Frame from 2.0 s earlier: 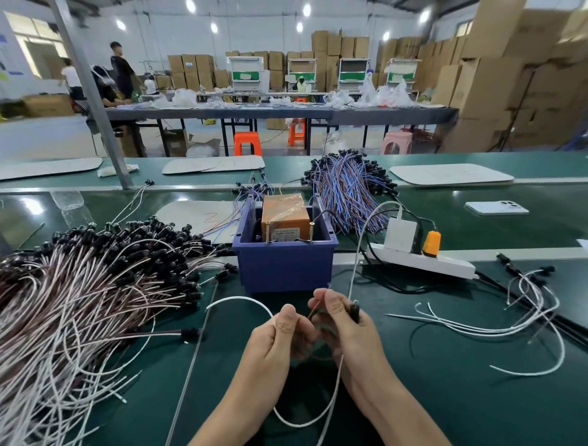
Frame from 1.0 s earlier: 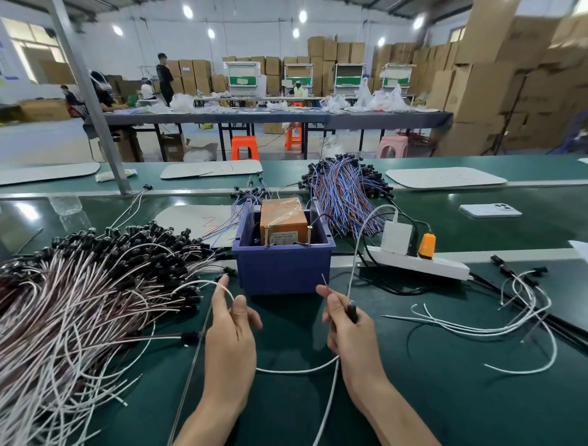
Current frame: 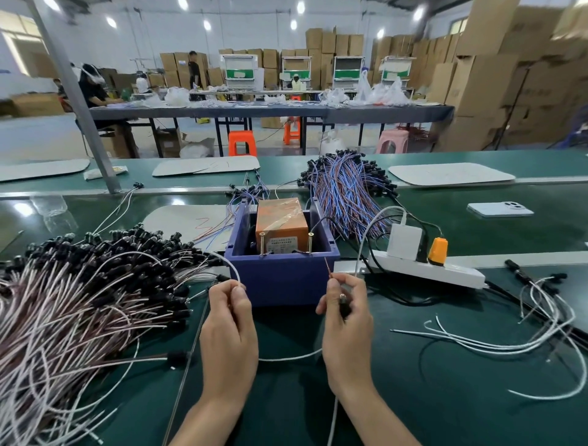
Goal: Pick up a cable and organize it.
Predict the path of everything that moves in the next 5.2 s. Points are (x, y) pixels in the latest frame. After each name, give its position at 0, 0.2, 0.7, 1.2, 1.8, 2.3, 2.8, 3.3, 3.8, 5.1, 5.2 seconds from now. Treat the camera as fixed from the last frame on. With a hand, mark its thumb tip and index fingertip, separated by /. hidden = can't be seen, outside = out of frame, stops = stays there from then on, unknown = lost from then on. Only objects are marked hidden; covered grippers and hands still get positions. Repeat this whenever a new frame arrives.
white and brown cable with black socket: (285, 360) (284, 364) (281, 359) (278, 361) (279, 362) (279, 363) (279, 365) (306, 367) (482, 317) outside outside
left hand: (239, 290)/(248, 297) (241, 297)/(253, 300) (237, 299)/(247, 301) (241, 298)/(249, 304) (243, 298)/(253, 305) (245, 296)/(255, 301) (220, 297)/(236, 298) (209, 306)/(155, 284) (417, 214)/(437, 218) (391, 313)/(408, 318) (348, 333)/(362, 321)
right hand: (333, 282)/(327, 283) (333, 282)/(326, 283) (332, 270)/(325, 271) (318, 268)/(315, 269) (316, 269)/(313, 270) (313, 281)/(313, 273) (324, 275)/(319, 277) (387, 290)/(363, 296) outside (452, 256)/(439, 232) (359, 287)/(344, 263)

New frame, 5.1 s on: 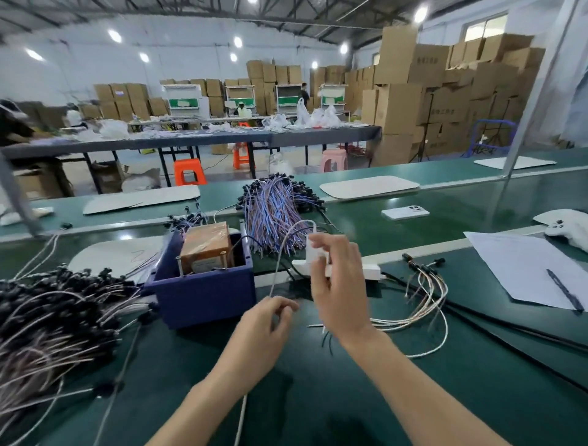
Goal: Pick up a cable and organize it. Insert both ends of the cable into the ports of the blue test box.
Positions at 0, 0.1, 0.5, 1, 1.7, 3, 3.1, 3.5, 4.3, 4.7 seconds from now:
white and brown cable with black socket: hidden hidden hidden hidden outside (35, 442) (61, 444) (180, 380) (199, 372) (193, 386)
left hand: (290, 308)/(301, 310) (258, 332)/(268, 320) (57, 360)/(73, 360) outside outside (104, 310)/(107, 312) (141, 330)/(137, 335) (180, 384)/(186, 377) (218, 368)/(219, 362) (221, 386)/(251, 367)
right hand: (320, 254)/(311, 237) (247, 289)/(233, 271) (118, 345)/(115, 326) (114, 356)/(121, 354) (126, 350)/(118, 353) (109, 274)/(78, 281) (128, 285)/(94, 303) (259, 268)/(250, 264) (269, 270)/(227, 261) (267, 286)/(227, 317)

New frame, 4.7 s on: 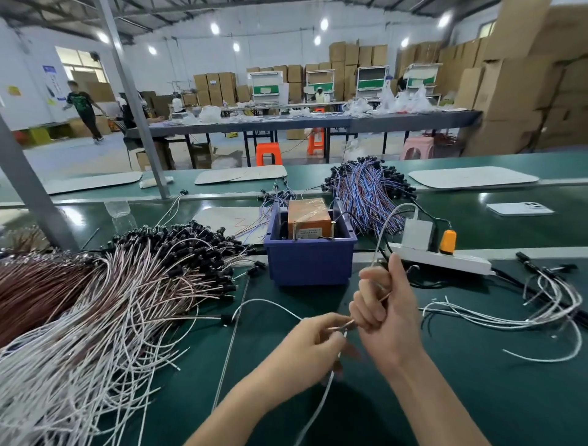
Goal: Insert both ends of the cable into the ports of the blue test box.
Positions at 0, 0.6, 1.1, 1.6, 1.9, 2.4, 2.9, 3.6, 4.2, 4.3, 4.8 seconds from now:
white and brown cable with black socket: (317, 328) (317, 318) (296, 316) (290, 325) (293, 339) (307, 331) (311, 305) stops
left hand: (336, 336)/(363, 327) (310, 289)/(322, 289) (249, 279)/(245, 276) (190, 268)/(210, 279) (229, 266)/(249, 265) (266, 257)/(272, 265) (278, 244)/(277, 251) (284, 246)/(284, 250) stops
right hand: (391, 254)/(358, 274) (334, 277)/(309, 283) (316, 293)/(303, 301) (347, 281)/(333, 285) (349, 280)/(340, 281) (352, 260)/(350, 263) (347, 248)/(348, 250) (338, 246)/(338, 252) (334, 247)/(333, 252) stops

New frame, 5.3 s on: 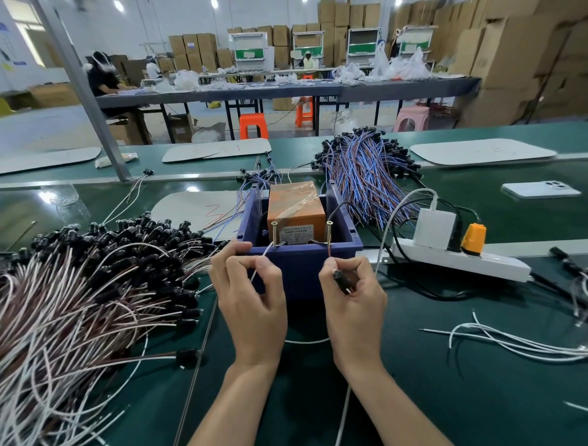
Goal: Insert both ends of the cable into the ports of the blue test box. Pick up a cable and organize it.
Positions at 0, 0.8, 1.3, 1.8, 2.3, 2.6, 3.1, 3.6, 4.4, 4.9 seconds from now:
left hand: (260, 258)/(263, 265) (260, 256)/(262, 263) (258, 256)/(262, 263) (258, 255)/(260, 263) (254, 255)/(255, 261) (256, 256)/(260, 262) (256, 257)/(261, 262) (257, 257)/(260, 262) (257, 257)/(261, 262) (217, 279)/(229, 277)
right hand: (327, 261)/(328, 267) (327, 260)/(328, 268) (321, 264)/(324, 273) (336, 258)/(335, 267) (328, 261)/(329, 268) (336, 257)/(332, 266) (329, 259)/(328, 265) (329, 260)/(328, 266) (329, 258)/(328, 265) (395, 271)/(358, 270)

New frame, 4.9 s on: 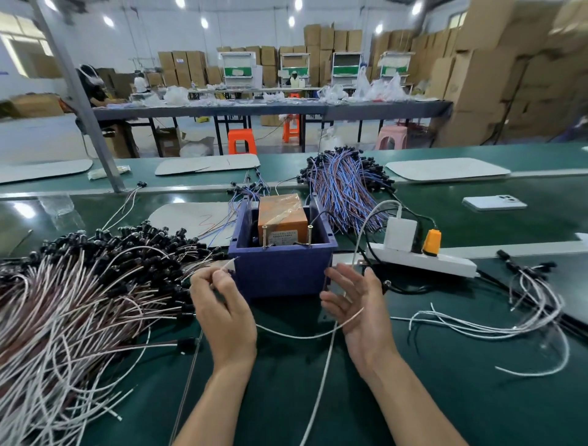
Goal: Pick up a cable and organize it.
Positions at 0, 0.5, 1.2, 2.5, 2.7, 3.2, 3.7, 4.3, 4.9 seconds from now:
white and brown cable with black socket: (294, 337) (298, 352) (295, 322) (186, 212) stops
white and brown cable with black socket: hidden hidden hidden hidden hidden hidden hidden (24, 319) (187, 325)
left hand: (216, 273)/(226, 272) (200, 293)/(210, 289) (321, 325)/(322, 326) (184, 156)/(163, 149) (183, 189)/(178, 188) (41, 229)/(46, 229) (37, 290)/(19, 317) (28, 278)/(43, 277) (240, 292)/(242, 290)
right hand: (365, 267)/(335, 267) (379, 289)/(350, 286) (366, 246)/(317, 257) unknown

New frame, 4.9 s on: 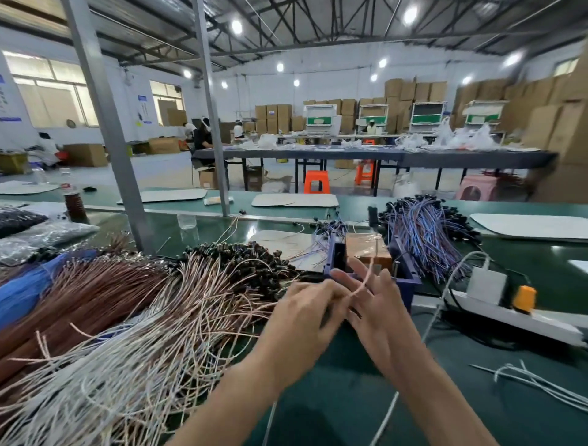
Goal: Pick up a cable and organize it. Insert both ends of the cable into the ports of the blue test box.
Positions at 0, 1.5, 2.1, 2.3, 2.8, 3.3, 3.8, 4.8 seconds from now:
white and brown cable with black socket: (308, 317) (365, 347) (331, 351) (338, 355) (360, 345) (368, 350) stops
left hand: (350, 299)/(350, 299) (353, 280)/(369, 292) (288, 284)/(276, 281) (310, 294)/(315, 296) (333, 299)/(334, 304) (338, 283)/(337, 282) (347, 280)/(342, 285) (355, 282)/(348, 287)
right hand: (377, 269)/(341, 262) (370, 341)/(365, 362) (375, 343)/(371, 357) (385, 337)/(376, 350) (419, 319)/(404, 322) (418, 297)/(402, 299) (408, 297)/(396, 302) (402, 298)/(392, 303)

